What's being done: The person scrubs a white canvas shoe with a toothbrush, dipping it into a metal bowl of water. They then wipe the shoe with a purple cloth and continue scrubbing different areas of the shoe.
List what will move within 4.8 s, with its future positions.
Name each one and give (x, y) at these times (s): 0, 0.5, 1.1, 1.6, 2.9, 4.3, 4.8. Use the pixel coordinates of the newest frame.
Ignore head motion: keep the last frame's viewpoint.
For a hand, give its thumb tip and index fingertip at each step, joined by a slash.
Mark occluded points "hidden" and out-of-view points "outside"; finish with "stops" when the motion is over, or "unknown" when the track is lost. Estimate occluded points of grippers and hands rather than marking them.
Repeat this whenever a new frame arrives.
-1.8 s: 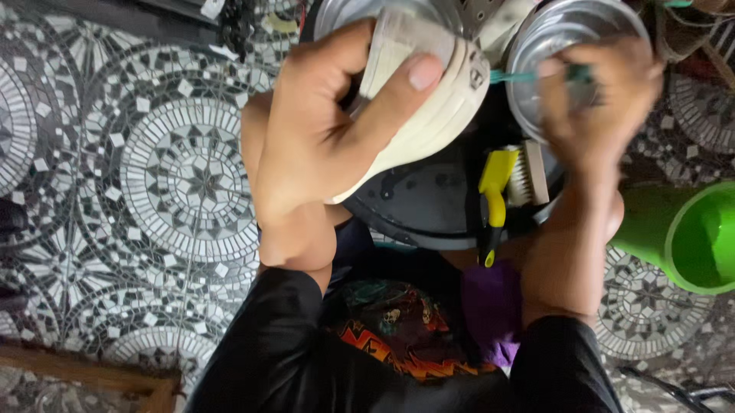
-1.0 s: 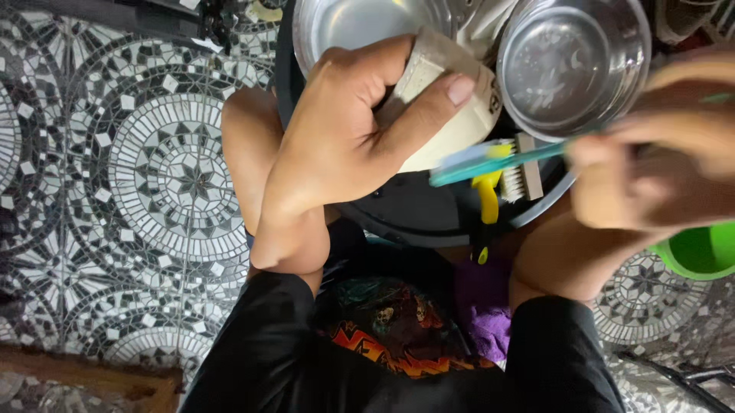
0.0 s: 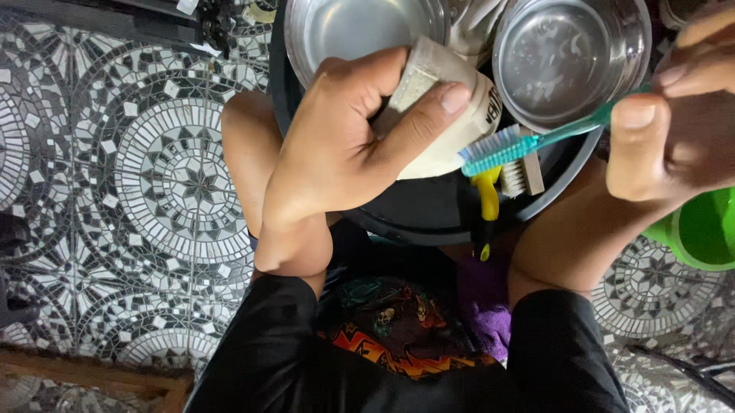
white canvas shoe: (443, 131) (444, 134) (452, 133) (448, 129) (453, 133) (443, 132) (439, 116)
teal toothbrush: (595, 119) (523, 154) (559, 144) (563, 138) (577, 146) (596, 122) (525, 171)
left hand: (456, 96)/(458, 100) (457, 100)/(469, 101) (465, 99)/(476, 100) (461, 95)/(470, 93) (466, 97)/(477, 104) (455, 94)/(420, 121) (457, 66)/(474, 72)
right hand: (608, 100)/(644, 89) (551, 139)/(574, 120) (582, 131)/(600, 112) (599, 112)/(620, 102) (599, 128)/(611, 122) (648, 74)/(667, 75) (561, 192)/(553, 182)

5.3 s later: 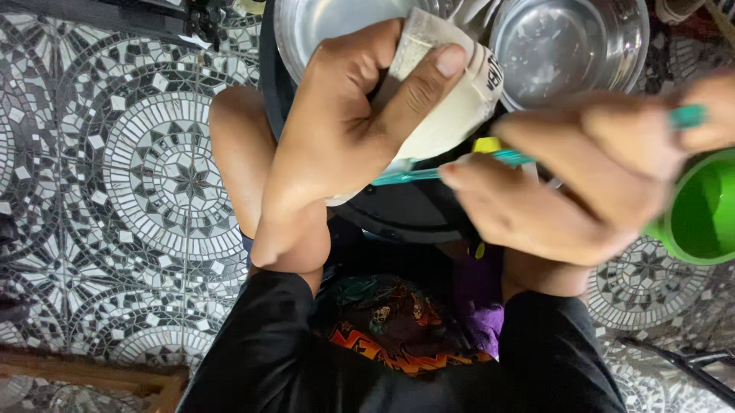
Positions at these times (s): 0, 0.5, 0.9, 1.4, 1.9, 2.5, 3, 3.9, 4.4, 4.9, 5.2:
teal toothbrush: (505, 158) (517, 166) (511, 166) (494, 165) (510, 160) (501, 168) (464, 164) (464, 165) (496, 169) (502, 168) (489, 161)
left hand: (451, 60)/(466, 73) (454, 63)/(469, 68) (460, 66)/(469, 75) (464, 65)/(447, 94) (460, 64)/(429, 99) (465, 69)/(473, 80) (466, 62)/(433, 100) (465, 67)/(440, 100) (467, 71)/(459, 94) (469, 68)/(449, 104) (466, 68)/(446, 99)
right hand: (454, 193)/(462, 156) (531, 156)/(552, 149) (542, 155)/(543, 153) (457, 196)/(452, 174) (490, 193)/(463, 161) (535, 174)/(521, 166) (444, 153)/(429, 178) (453, 156)/(425, 178) (535, 209)/(510, 161) (522, 156)/(538, 156) (478, 174)/(460, 171)

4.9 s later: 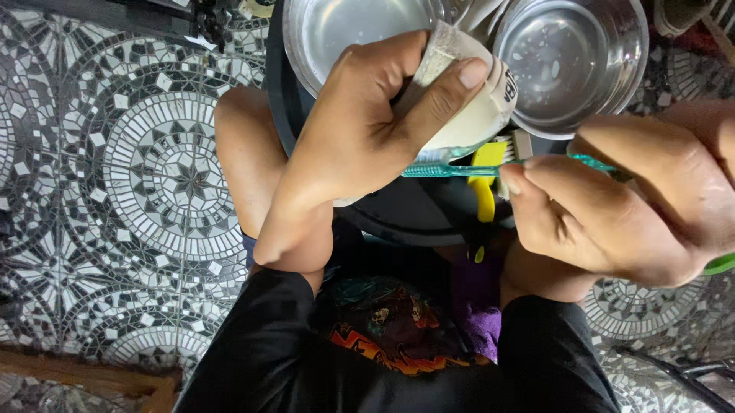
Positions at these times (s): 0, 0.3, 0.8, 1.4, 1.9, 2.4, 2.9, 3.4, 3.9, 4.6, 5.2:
white canvas shoe: (451, 119) (449, 119) (448, 122) (460, 135) (468, 139) (470, 141) (467, 139) (462, 133) (466, 134) (451, 132) (460, 138)
teal toothbrush: (505, 171) (493, 164) (555, 170) (538, 153) (558, 127) (597, 99) (535, 121) (523, 143) (602, 145) (575, 138) (558, 153)
left hand: (476, 73)/(455, 107) (474, 72)/(452, 102) (474, 80)/(482, 97) (485, 105)/(487, 123) (493, 115)/(494, 123) (494, 117)/(447, 138) (493, 115)/(460, 130) (489, 102)/(500, 111) (488, 106)/(501, 115) (468, 101)/(451, 121) (482, 104)/(485, 119)
right hand: (525, 160)/(540, 160) (481, 177)/(463, 174) (581, 164)/(592, 165) (575, 133)/(596, 115) (594, 90)/(609, 81) (626, 60)/(644, 63) (565, 76)/(576, 87) (550, 123)/(569, 119) (628, 132)/(657, 127) (611, 106)/(625, 98) (590, 129)/(601, 111)

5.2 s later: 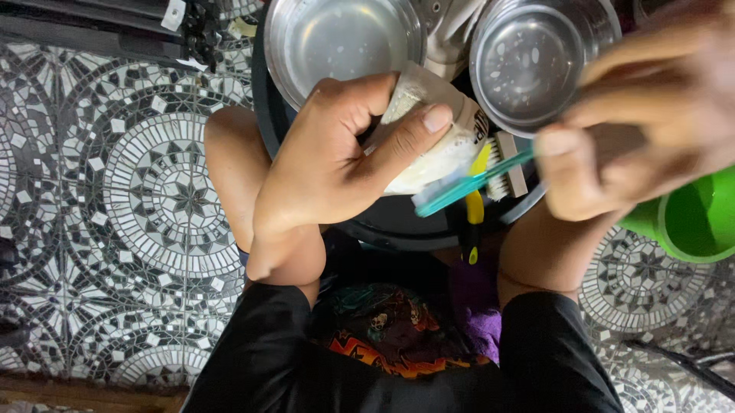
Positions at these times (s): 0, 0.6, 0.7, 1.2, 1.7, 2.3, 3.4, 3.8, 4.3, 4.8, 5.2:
teal toothbrush: (529, 154) (574, 123) (579, 120) (514, 151) (527, 148) (576, 110) (562, 109) (573, 95) (551, 103) (515, 135) (525, 131)
left hand: (442, 114)/(451, 126) (438, 114)/(408, 140) (441, 116)/(431, 132) (443, 111)/(441, 130) (440, 116)/(408, 140) (438, 119)/(395, 147) (442, 118)/(407, 142) (439, 113)/(407, 137) (437, 108)/(405, 134) (441, 110)/(420, 131) (437, 111)/(392, 139)
right hand: (556, 129)/(568, 110) (601, 88)/(618, 88) (604, 85)/(615, 95) (546, 116)/(557, 110) (557, 103)/(567, 101) (604, 65)/(613, 78) (588, 52)/(596, 62) (599, 44)/(615, 45) (579, 49)/(574, 57) (547, 84)/(547, 89) (564, 77)/(564, 84)

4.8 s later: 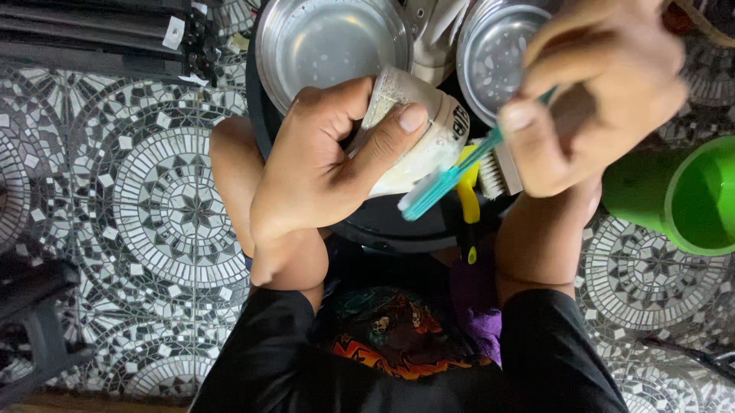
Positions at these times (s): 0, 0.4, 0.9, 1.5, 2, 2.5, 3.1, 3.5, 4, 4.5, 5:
white canvas shoe: (410, 147) (407, 147) (406, 142) (402, 140) (396, 142) (396, 143) (394, 136) stops
teal toothbrush: (495, 135) (506, 132) (475, 153) (541, 105) (487, 127) (502, 117) (485, 126) (540, 97) (521, 114) (488, 131) (449, 150)
left hand: (415, 115)/(400, 136) (411, 116)/(372, 145) (411, 109)/(399, 130) (408, 110)/(409, 123) (405, 95)/(375, 135) (405, 93)/(373, 133) (403, 84)/(398, 115) (407, 93)/(394, 119) (408, 102)/(398, 128) (406, 98)/(401, 122) (408, 98)/(413, 117)
right hand: (520, 85)/(525, 89) (537, 77)/(542, 84) (509, 110)/(515, 114) (569, 62)/(582, 61) (522, 92)/(525, 89) (545, 74)/(537, 84) (517, 96)/(521, 91) (574, 63)/(571, 60) (543, 63)/(556, 72) (521, 84)/(529, 97) (473, 113)/(492, 117)

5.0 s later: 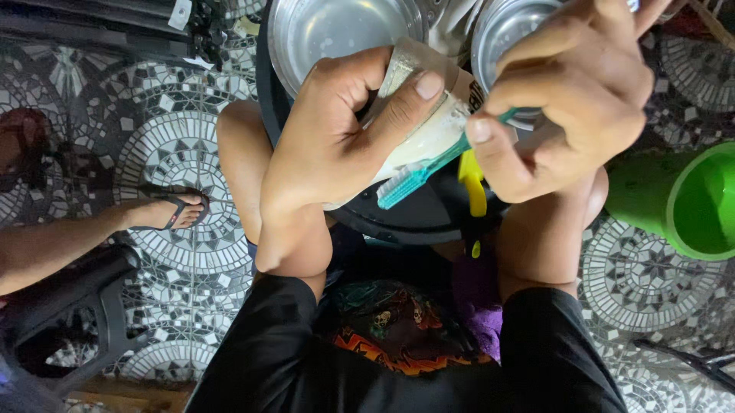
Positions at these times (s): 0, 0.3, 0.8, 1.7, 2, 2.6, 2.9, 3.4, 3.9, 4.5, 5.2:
teal toothbrush: (465, 142) (559, 98) (508, 126) (480, 136) (561, 99) (488, 137) (526, 114) (511, 122) (490, 133) (563, 99) (507, 120)
left hand: (433, 86)/(434, 107) (431, 88)/(397, 120) (432, 84)/(406, 117) (433, 87)/(421, 114) (434, 88)/(410, 119) (439, 88)/(433, 109) (435, 87)/(418, 117) (433, 83)/(415, 113) (433, 86)/(384, 124) (437, 90)/(380, 129) (437, 87)/(434, 110)
right hand: (493, 105)/(510, 111) (590, 53)/(606, 43) (534, 87)/(547, 97) (508, 100)/(523, 94) (590, 59)/(604, 50) (525, 96)/(534, 86) (558, 69)/(564, 78) (540, 83)/(547, 80) (522, 99)/(527, 93) (602, 57)/(614, 38) (540, 85)/(538, 88)

